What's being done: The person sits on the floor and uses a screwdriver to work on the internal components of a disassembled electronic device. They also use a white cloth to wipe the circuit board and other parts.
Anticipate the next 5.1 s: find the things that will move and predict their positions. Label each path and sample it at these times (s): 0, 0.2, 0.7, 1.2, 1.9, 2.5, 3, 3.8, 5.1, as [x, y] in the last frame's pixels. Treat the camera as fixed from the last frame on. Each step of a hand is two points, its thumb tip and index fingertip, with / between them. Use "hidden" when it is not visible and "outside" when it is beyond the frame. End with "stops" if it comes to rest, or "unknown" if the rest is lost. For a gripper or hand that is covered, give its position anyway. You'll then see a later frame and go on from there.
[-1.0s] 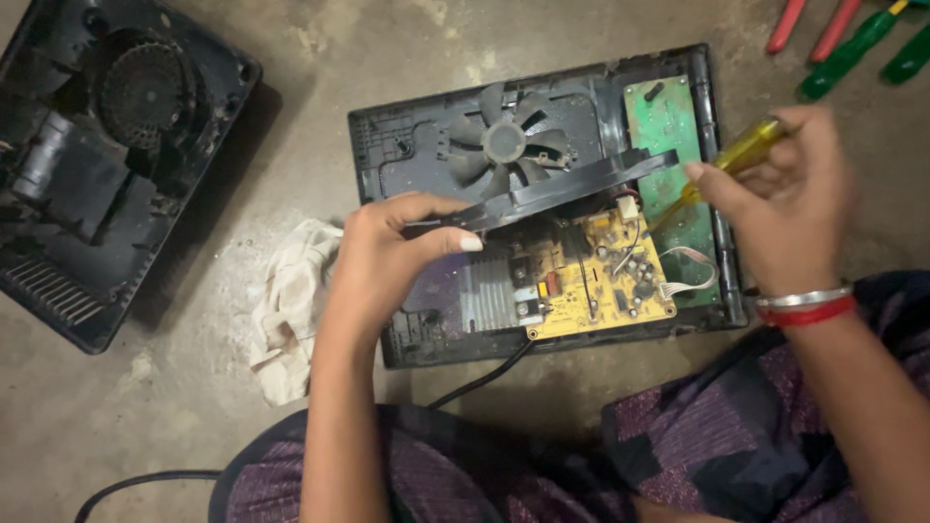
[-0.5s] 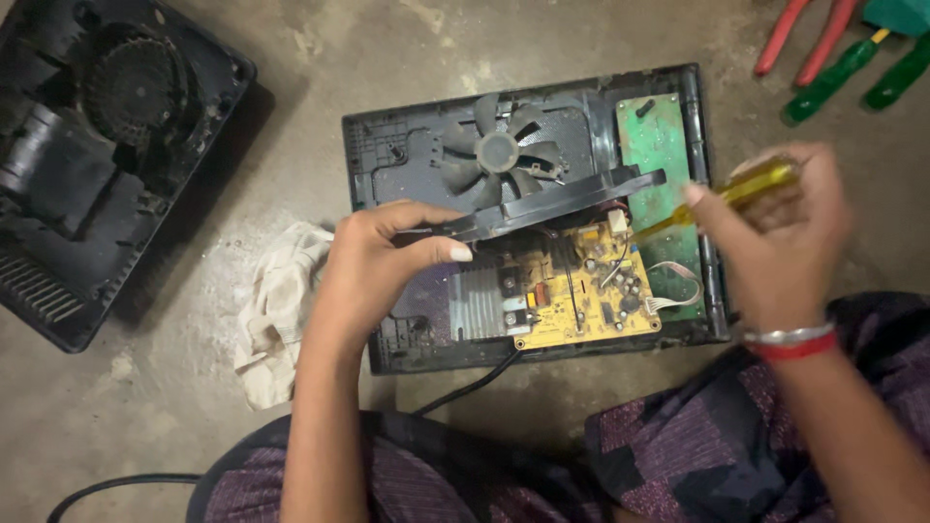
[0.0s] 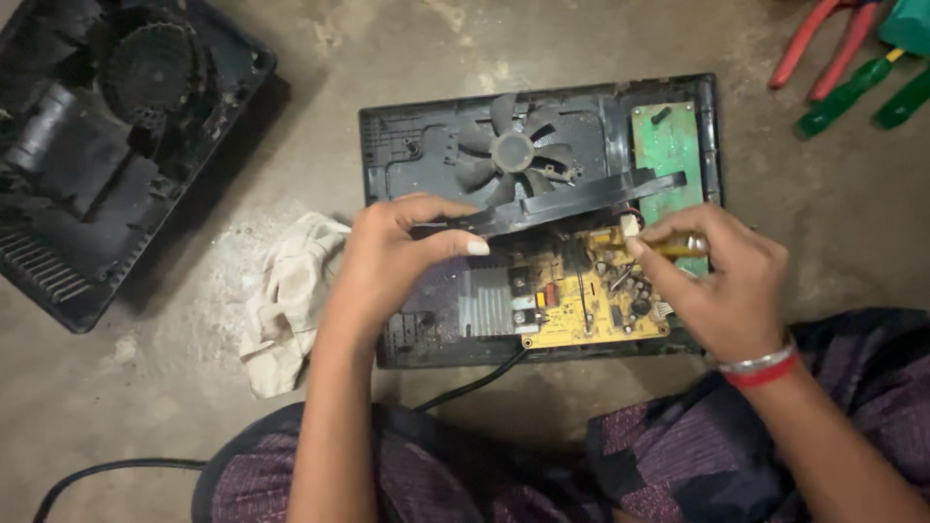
yellow-handled screwdriver: [661, 248] [672, 262] [640, 320] [675, 258] [688, 207] [608, 317] [654, 285] [676, 272] [767, 246]
left hand: [477, 248]/[473, 218] [478, 250]/[473, 217] [482, 250]/[472, 213] [488, 255]/[473, 216] [491, 253]/[477, 216] [486, 251]/[474, 215] [485, 250]/[476, 214] [482, 250]/[473, 213] [470, 235]/[460, 202]
right hand: [639, 239]/[660, 229] [654, 258]/[673, 246] [623, 321]/[633, 318] [653, 263]/[683, 237] [678, 215]/[711, 175] [590, 308]/[606, 310] [636, 268]/[655, 281] [653, 266]/[685, 276] [758, 241]/[792, 246]

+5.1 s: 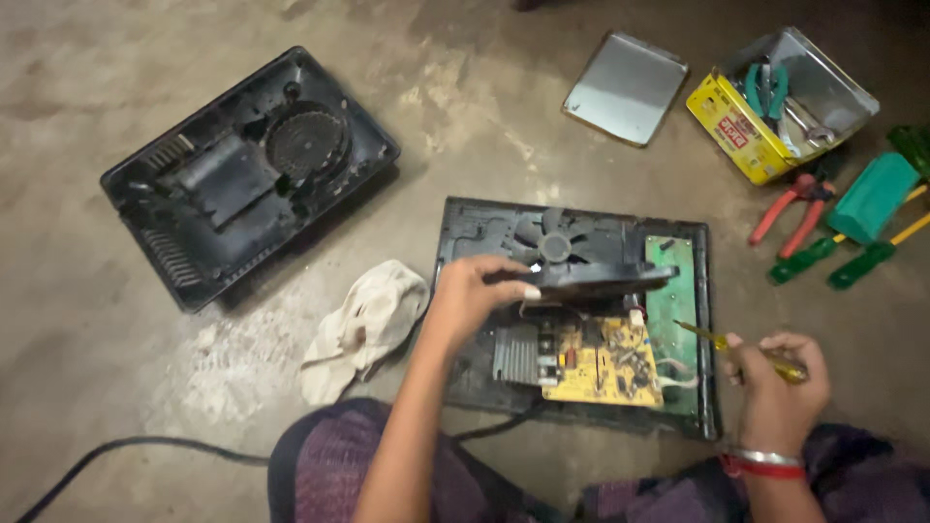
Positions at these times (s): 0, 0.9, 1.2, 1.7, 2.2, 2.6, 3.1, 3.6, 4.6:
yellow-handled screwdriver: [744, 352] [758, 348] [739, 318] [746, 327] stops
round black induction coil plate: [589, 282] [587, 262] [569, 269] [576, 281] [569, 268] [571, 271] [565, 267] stops
white cloth: [365, 328] [365, 328] [365, 328] [365, 328] [358, 329] [487, 357] [470, 331] [464, 342] [467, 344]
left hand: [531, 293]/[523, 271] [533, 279]/[525, 259] [514, 280]/[504, 261] [527, 281]/[513, 263] [403, 294]/[397, 275] [555, 339]/[564, 316] [544, 311]/[539, 312] [545, 314]/[546, 307] [539, 314]/[545, 297]
right hand: [737, 345]/[762, 351] [768, 336]/[783, 344] [769, 331]/[734, 338] [647, 280]/[667, 249] [637, 264]/[639, 252] [636, 263]/[637, 250] [635, 260]/[638, 247] stops

